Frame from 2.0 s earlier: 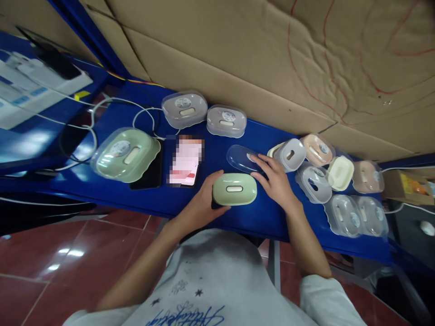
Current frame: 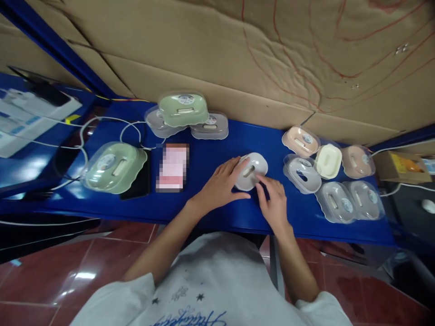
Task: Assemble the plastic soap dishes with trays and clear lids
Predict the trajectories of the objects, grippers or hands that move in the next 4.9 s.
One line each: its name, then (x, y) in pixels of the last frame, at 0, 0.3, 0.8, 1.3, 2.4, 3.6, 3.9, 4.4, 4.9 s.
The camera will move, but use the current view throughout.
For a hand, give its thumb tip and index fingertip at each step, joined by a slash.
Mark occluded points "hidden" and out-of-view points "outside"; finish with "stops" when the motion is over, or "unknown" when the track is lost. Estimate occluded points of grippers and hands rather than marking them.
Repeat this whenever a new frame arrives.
gray soap dish: (251, 171) (248, 184) (262, 177) (234, 178) (220, 165) (244, 160) (257, 146) stops
cream drip tray: (244, 180) (237, 195) (235, 182) (233, 180) (220, 166) hidden hidden hidden hidden
clear lid with sticker: (302, 172) (302, 172) (302, 172) (302, 172) (260, 163) (246, 158) (258, 143) stops
gray soap dish: (302, 176) (302, 176) (302, 176) (302, 176) (302, 176) (302, 176) (297, 182) (235, 177) (228, 177)
cream drip tray: (328, 161) (328, 161) (328, 161) (328, 161) (328, 161) (328, 161) (328, 161) (328, 161) (300, 177)
left hand: (250, 197)/(250, 161) (242, 207)/(249, 170) (224, 195)/(231, 173) (223, 195)/(229, 180) (217, 181)/(214, 168) (226, 175)/(223, 152) (239, 193)/(246, 179) (235, 203)/(242, 190) (214, 196)/(224, 188)
right hand: (257, 187)/(253, 175) (257, 197)/(253, 186) (260, 194)/(257, 189) (241, 195)/(228, 188) (256, 175)/(259, 156) (252, 187)/(250, 168) (281, 181)/(289, 164) (288, 178)/(293, 163) (286, 184)/(289, 174)

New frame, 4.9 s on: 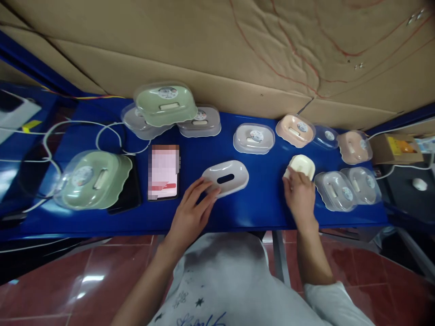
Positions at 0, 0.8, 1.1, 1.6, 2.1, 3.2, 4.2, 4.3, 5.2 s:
gray soap dish: (226, 178) (230, 176) (230, 180) (224, 183) (225, 182) (227, 183) (225, 190) (227, 189) (249, 150)
cream drip tray: (300, 169) (225, 187) (227, 191) (225, 185) (226, 184) (226, 184) hidden hidden hidden
clear lid with sticker: (326, 137) (326, 137) (326, 137) (326, 137) (326, 137) (322, 156) (228, 189) (228, 188) (251, 147)
gray soap dish: (336, 191) (336, 191) (336, 191) (336, 191) (336, 191) (336, 191) (336, 191) (336, 191) (325, 185)
clear lid with sticker: (338, 189) (338, 189) (338, 189) (338, 189) (338, 189) (338, 189) (338, 189) (338, 189) (328, 184)
left hand: (212, 199)/(223, 190) (216, 190)/(219, 175) (220, 196)/(220, 185) (217, 198)/(218, 194) (218, 200)/(227, 192) (219, 197)/(213, 169) (223, 204)/(219, 173) (223, 204)/(218, 173) (218, 195)/(223, 182)
right hand: (286, 178)/(288, 167) (236, 195)/(230, 186) (238, 202)/(232, 191) (238, 201)/(228, 194) (239, 202)/(229, 196) (294, 170)/(341, 141) (227, 209)/(218, 191) (229, 207)/(221, 191) (316, 190)/(338, 178)

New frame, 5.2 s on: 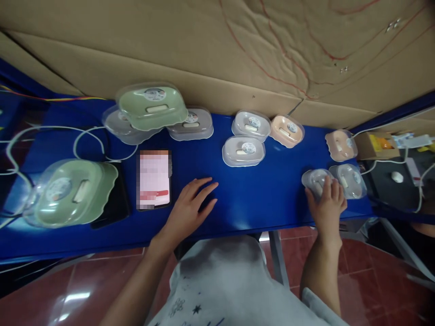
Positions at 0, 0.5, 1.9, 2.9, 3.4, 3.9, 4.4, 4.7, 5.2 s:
gray soap dish: (243, 152) (245, 155) (234, 155) (235, 153) (235, 156) (234, 157) (234, 155) (234, 157) (236, 162)
clear lid with sticker: (245, 149) (246, 151) (232, 149) (234, 148) (233, 149) (232, 148) (232, 148) (232, 149) (235, 156)
gray soap dish: (318, 184) (268, 152) (268, 152) (268, 152) (268, 152) (268, 152) (268, 152) (268, 152) (265, 161)
clear lid with sticker: (319, 182) (297, 155) (297, 172) stops
pink soap dish: (287, 131) (287, 131) (286, 130) (285, 137) (284, 137) (285, 137) (287, 137) (290, 134) (315, 163)
clear lid with sticker: (289, 129) (289, 129) (290, 127) (301, 134) (312, 135) stops
left hand: (214, 199)/(218, 186) (239, 163)/(240, 145) (236, 167)/(246, 164) (237, 164)/(241, 164) (236, 163)/(240, 161) (237, 165)/(240, 163) (238, 165)/(241, 163) (234, 164)/(240, 151) (243, 166)/(237, 146)
right hand: (309, 188)/(328, 176) (292, 159)/(290, 145) (288, 136)/(279, 128) (283, 142)/(283, 137) (277, 144)/(277, 136) (277, 144)/(276, 137) (283, 139)/(280, 134) (286, 141)/(279, 126) (252, 131)/(253, 120)

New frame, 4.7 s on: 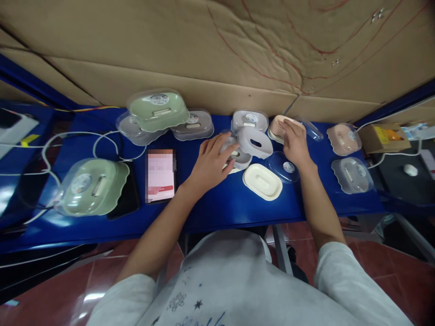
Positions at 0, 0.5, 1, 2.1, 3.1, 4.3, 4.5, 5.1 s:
gray soap dish: (249, 122) (249, 122) hidden (265, 127) (267, 130) (236, 115) stops
clear lid with sticker: (250, 119) (250, 119) hidden (267, 124) (268, 127) (276, 111) stops
gray soap dish: (255, 142) (258, 151) (260, 151) (254, 144) stops
gray soap dish: (352, 175) (352, 175) (352, 175) (352, 175) (352, 175) (352, 175) (350, 173) (321, 174)
clear lid with sticker: (354, 173) (354, 173) (354, 173) (354, 173) (354, 173) (354, 173) (351, 170) (287, 142)
pink soap dish: (285, 128) (305, 146) stops
left hand: (232, 159)/(238, 147) (240, 160)/(235, 142) (236, 152)/(228, 139) (237, 155)/(233, 138) (236, 155)/(233, 137) (229, 150)/(224, 130) (231, 153)/(229, 134) (232, 155)/(232, 138)
right hand: (284, 136)/(277, 122) (250, 128)/(251, 118) (265, 133)/(262, 122) (267, 138)/(270, 123) (264, 143)/(261, 133) (325, 149)/(329, 136) (346, 175)/(361, 168) (284, 151)/(289, 133)

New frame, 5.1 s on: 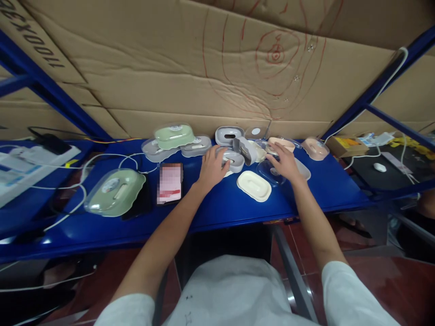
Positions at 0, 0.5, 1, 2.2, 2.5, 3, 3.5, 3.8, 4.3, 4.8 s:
gray soap dish: (300, 169) (301, 172) (268, 143) (255, 142) stops
cream drip tray: hidden hidden (274, 167) (274, 167) (274, 167) (274, 167) (278, 169) (286, 171) (293, 175) (293, 175)
pink soap dish: (315, 149) (315, 149) (315, 149) (287, 135) (265, 145) (271, 149) (271, 149) (271, 149) (282, 157) (282, 157)
clear lid with sticker: (317, 147) (317, 147) (317, 147) (291, 132) (279, 137) (283, 144) (283, 143) (283, 143) hidden hidden
left hand: (228, 162)/(226, 150) (228, 162)/(228, 152) (228, 162)/(228, 152) (228, 162)/(228, 152) (228, 162)/(228, 152) (228, 161)/(228, 151) (229, 162)/(228, 152) (229, 162)/(228, 151) (190, 144)/(185, 129) (179, 147)/(170, 128)
right hand: (267, 155)/(269, 144) (298, 176)/(299, 171) (268, 151)/(265, 147) (292, 140)/(301, 131) (279, 143)/(282, 133) (282, 143)/(284, 133) (285, 177)/(286, 172) (294, 178)/(294, 173) (289, 170)/(291, 159) (219, 172)/(215, 157)

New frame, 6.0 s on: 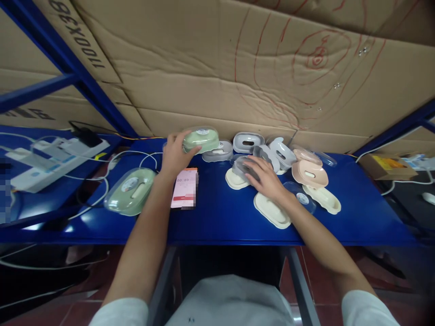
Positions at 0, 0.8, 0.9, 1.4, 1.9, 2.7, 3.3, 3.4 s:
green soap dish: (201, 140) (213, 144) stops
clear lid with sticker: (201, 135) (212, 173) (212, 173) (213, 175) (243, 157) (261, 135) stops
green soap dish with clear lid: (130, 191) (139, 188) (139, 189) (138, 189) (185, 192) (224, 194) (234, 185) (234, 185)
left hand: (199, 148)/(190, 131) (148, 188)/(128, 170) (147, 194)/(124, 175) (150, 195)/(127, 181) (190, 206)/(181, 183) (224, 211)/(224, 183) (183, 196)/(176, 180) (179, 200)/(172, 186)
right hand: (246, 175)/(242, 164) (228, 170)/(221, 158) (226, 174)/(219, 163) (221, 193)/(213, 186) (254, 164)/(251, 158) (231, 214)/(220, 196) (240, 200)/(233, 182) (240, 201)/(233, 184)

